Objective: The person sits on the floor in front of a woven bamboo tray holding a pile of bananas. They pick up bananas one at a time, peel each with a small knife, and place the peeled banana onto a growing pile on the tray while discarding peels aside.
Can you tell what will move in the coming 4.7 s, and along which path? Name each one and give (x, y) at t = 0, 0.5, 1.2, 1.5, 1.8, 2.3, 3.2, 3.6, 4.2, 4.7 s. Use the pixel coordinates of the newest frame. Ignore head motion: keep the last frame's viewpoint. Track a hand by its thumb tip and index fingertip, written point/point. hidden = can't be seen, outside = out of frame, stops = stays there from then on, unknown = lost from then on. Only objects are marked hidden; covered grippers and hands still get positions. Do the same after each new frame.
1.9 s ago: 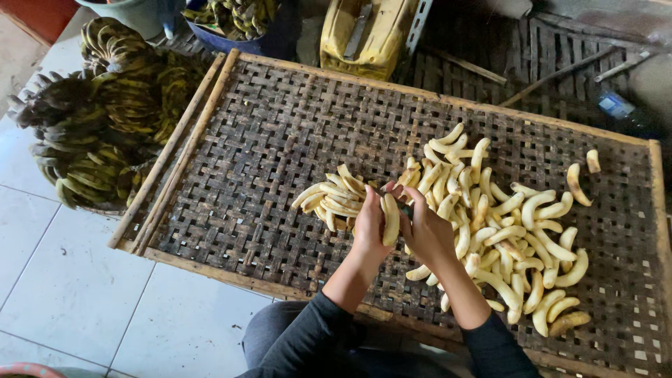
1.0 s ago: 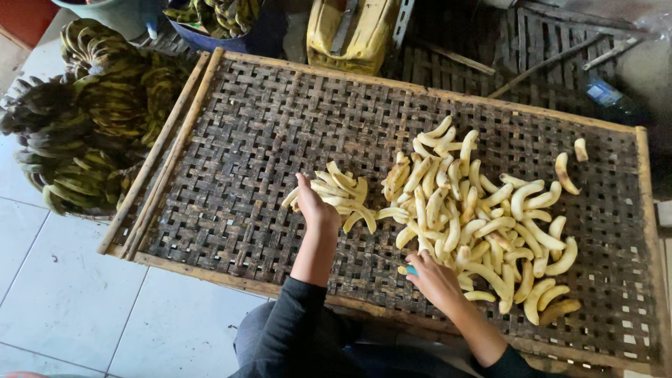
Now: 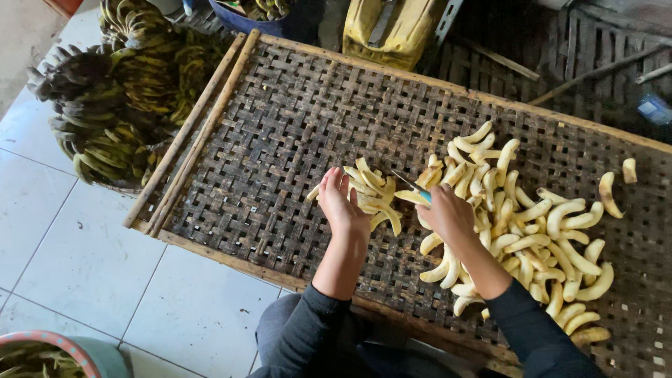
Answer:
small teal-handled knife: (417, 189) (426, 270) (423, 263) (429, 260) (443, 243) (421, 251) (400, 238) (398, 225) (395, 201) (444, 237)
peeled banana: (435, 274) (425, 266) (413, 256) (417, 259) (418, 229) (387, 211) (386, 215) (391, 218) (394, 224) (361, 203)
left hand: (336, 172)/(333, 169) (355, 178)/(356, 174) (369, 187)/(371, 182) (370, 186)/(370, 183) (383, 191)/(373, 191) (353, 175)/(369, 167) (361, 177)/(374, 177) (369, 180)/(379, 180) (385, 191)/(394, 187) (331, 173)/(346, 168)
right hand: (420, 209)/(435, 198) (420, 281)/(421, 264) (420, 269)/(421, 253) (417, 266)/(423, 253) (422, 247)/(428, 227) (423, 261)/(416, 234) (410, 255)/(410, 226) (406, 238)/(406, 210) (408, 217)/(406, 191) (428, 240)/(444, 243)

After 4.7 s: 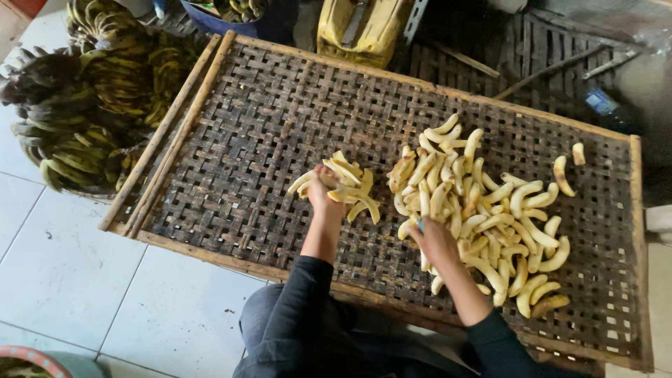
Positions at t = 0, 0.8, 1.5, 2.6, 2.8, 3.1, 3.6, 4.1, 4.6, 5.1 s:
small teal-handled knife: (420, 224) (423, 215) (397, 229) (440, 186) (439, 197) (449, 189) (413, 203) (384, 238) (382, 229) (390, 214)
peeled banana: (407, 227) (392, 203) (378, 203) (357, 186) (336, 178) hidden hidden hidden hidden hidden
peeled banana: hidden hidden hidden hidden hidden (444, 190) (386, 197) (364, 190) (365, 193) (379, 205)
left hand: (311, 167)/(325, 162) (374, 177)/(392, 181) (354, 172)/(367, 178) (337, 172)/(355, 160) (312, 166)/(323, 164) (359, 171)/(354, 168) (363, 170)/(373, 158) (332, 157)/(349, 144) (339, 161)/(351, 155) (362, 173)/(374, 168)
right hand: (406, 227)/(421, 229) (412, 228)/(410, 227) (399, 241)/(399, 217) (428, 189)/(448, 177) (431, 194)/(449, 182) (433, 194)/(456, 180) (406, 217)/(403, 203) (392, 250)/(389, 221) (390, 238)/(389, 214) (393, 217)/(389, 191)

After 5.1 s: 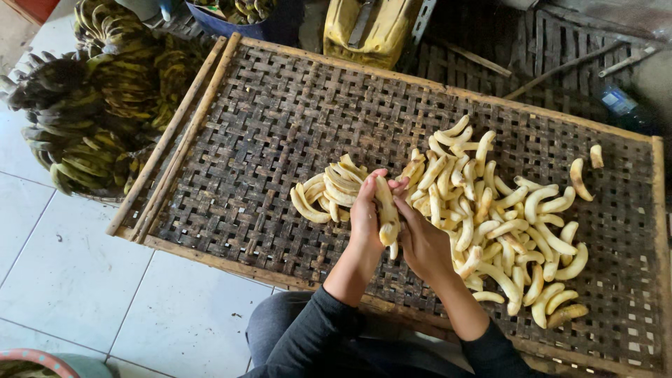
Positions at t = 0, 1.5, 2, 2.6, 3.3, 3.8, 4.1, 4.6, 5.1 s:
small teal-handled knife: (400, 220) (465, 225) (409, 243) (401, 241) (396, 219) (393, 204) (425, 191) (467, 222) (474, 227)
peeled banana: hidden (439, 257) (377, 205) (374, 201) (393, 219) (398, 228) (392, 227) (327, 188) hidden
left hand: (370, 178)/(383, 173) (425, 193)/(444, 193) (349, 177)/(363, 170) (347, 169)/(361, 163) (372, 181)/(384, 180) (384, 198)/(397, 196) (387, 200)/(405, 197) (335, 181)/(311, 178) (408, 202)/(408, 198)
right hand: (402, 224)/(399, 197) (445, 239)/(459, 227) (415, 256)/(414, 227) (410, 256)/(407, 232) (407, 237)/(404, 211) (406, 225)/(403, 198) (430, 201)/(442, 177) (459, 228)/(480, 227) (458, 230)/(471, 242)

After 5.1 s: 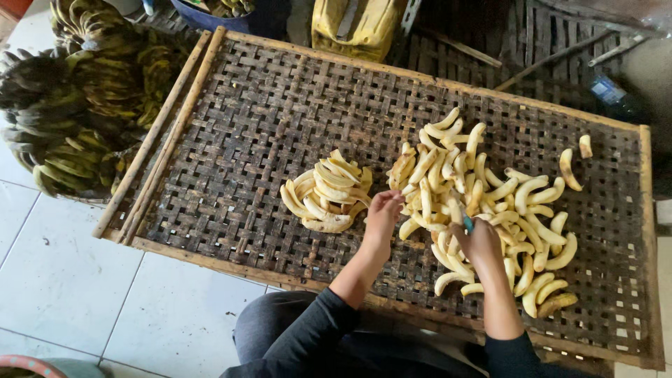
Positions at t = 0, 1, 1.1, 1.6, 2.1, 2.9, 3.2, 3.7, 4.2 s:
small teal-handled knife: (465, 219) (395, 247) (392, 241) (394, 215) (395, 194) (457, 269) (465, 256) (421, 256) (389, 252)
peeled banana: (456, 213) (376, 210) (375, 209) (392, 220) (397, 224) (327, 192) hidden hidden hidden
peeled banana: hidden hidden hidden hidden hidden (445, 260) (441, 257) (385, 221) (376, 215)
left hand: (399, 197)/(399, 193) (346, 175)/(357, 172) (349, 176)/(360, 174) (375, 184)/(387, 185) (387, 192)/(404, 189) (339, 188)/(320, 181) (401, 217)/(387, 219) (358, 187)/(368, 179) (342, 182)/(356, 174)
right hand: (450, 223)/(463, 235) (398, 255)/(399, 228) (398, 250)/(398, 223) (402, 230)/(398, 206) (409, 207)/(418, 184) (453, 273)/(467, 268) (454, 264)/(447, 271) (413, 261)/(415, 241) (403, 266)/(400, 239)

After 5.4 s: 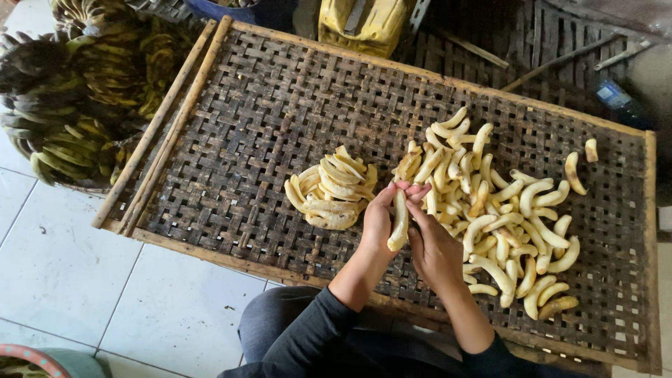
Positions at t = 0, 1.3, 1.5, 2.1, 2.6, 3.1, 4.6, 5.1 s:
small teal-handled knife: hidden (453, 265) (450, 266) (447, 218) (417, 243) (402, 253) hidden (463, 207)
peeled banana: (400, 220) (310, 186) hidden hidden hidden hidden hidden hidden
peeled banana: hidden hidden hidden (417, 226) (386, 210) (376, 209) (400, 225) (404, 215)
left hand: (390, 185)/(404, 187) (313, 181)/(306, 177) (296, 167)/(291, 173) (384, 186)/(427, 179) (359, 176)/(375, 167) (344, 178)/(360, 168) (387, 188)/(406, 189) (394, 190)/(415, 187)
right hand: (411, 228)/(411, 202) (448, 268)/(460, 262) (448, 270)/(456, 262) (431, 219)/(425, 223) (414, 250)/(410, 226) (408, 267)/(406, 239) (412, 217)/(408, 194) (454, 205)/(469, 187)

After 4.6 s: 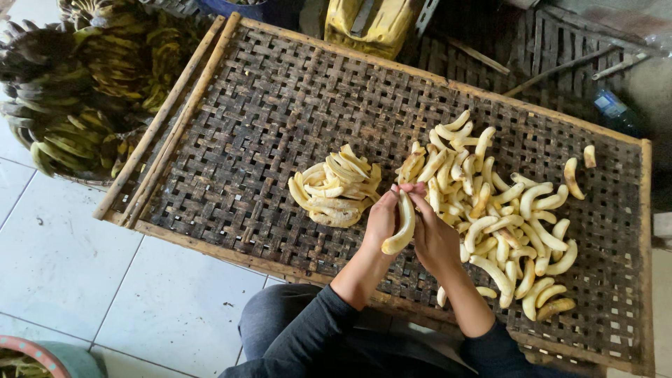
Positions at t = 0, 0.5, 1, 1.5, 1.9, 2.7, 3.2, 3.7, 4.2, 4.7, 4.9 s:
small teal-handled knife: hidden (466, 207) (450, 286) (431, 214) (405, 241) (402, 225) (405, 212) (408, 202) (439, 202) (445, 219) (424, 231)
peeled banana: (404, 224) (409, 213) (308, 181) hidden hidden hidden hidden hidden hidden hidden hidden
peeled banana: (442, 295) (442, 295) (453, 291) (450, 222) (401, 201) (405, 207) (403, 217) (400, 202) (317, 181) hidden hidden
peeled banana: hidden hidden hidden hidden hidden hidden hidden hidden (434, 195) (416, 216) (396, 217)
left hand: (392, 187)/(411, 188) (399, 189)/(420, 186) (314, 176)/(295, 178) (406, 182)/(414, 166) (354, 173)/(368, 164) (372, 180)/(385, 183) (383, 189)/(395, 193) (375, 183)/(394, 172) (313, 166)/(307, 167) (390, 194)/(402, 189) (366, 180)/(376, 166)
right hand: (417, 215)/(414, 193) (457, 205)/(472, 188) (453, 289)/(448, 278) (418, 218)/(415, 232) (412, 255)/(412, 226) (405, 232)/(406, 207) (408, 218)/(405, 196) (430, 188)/(411, 163) (427, 198)/(444, 205) (432, 216)/(424, 225) (420, 235)/(411, 244)

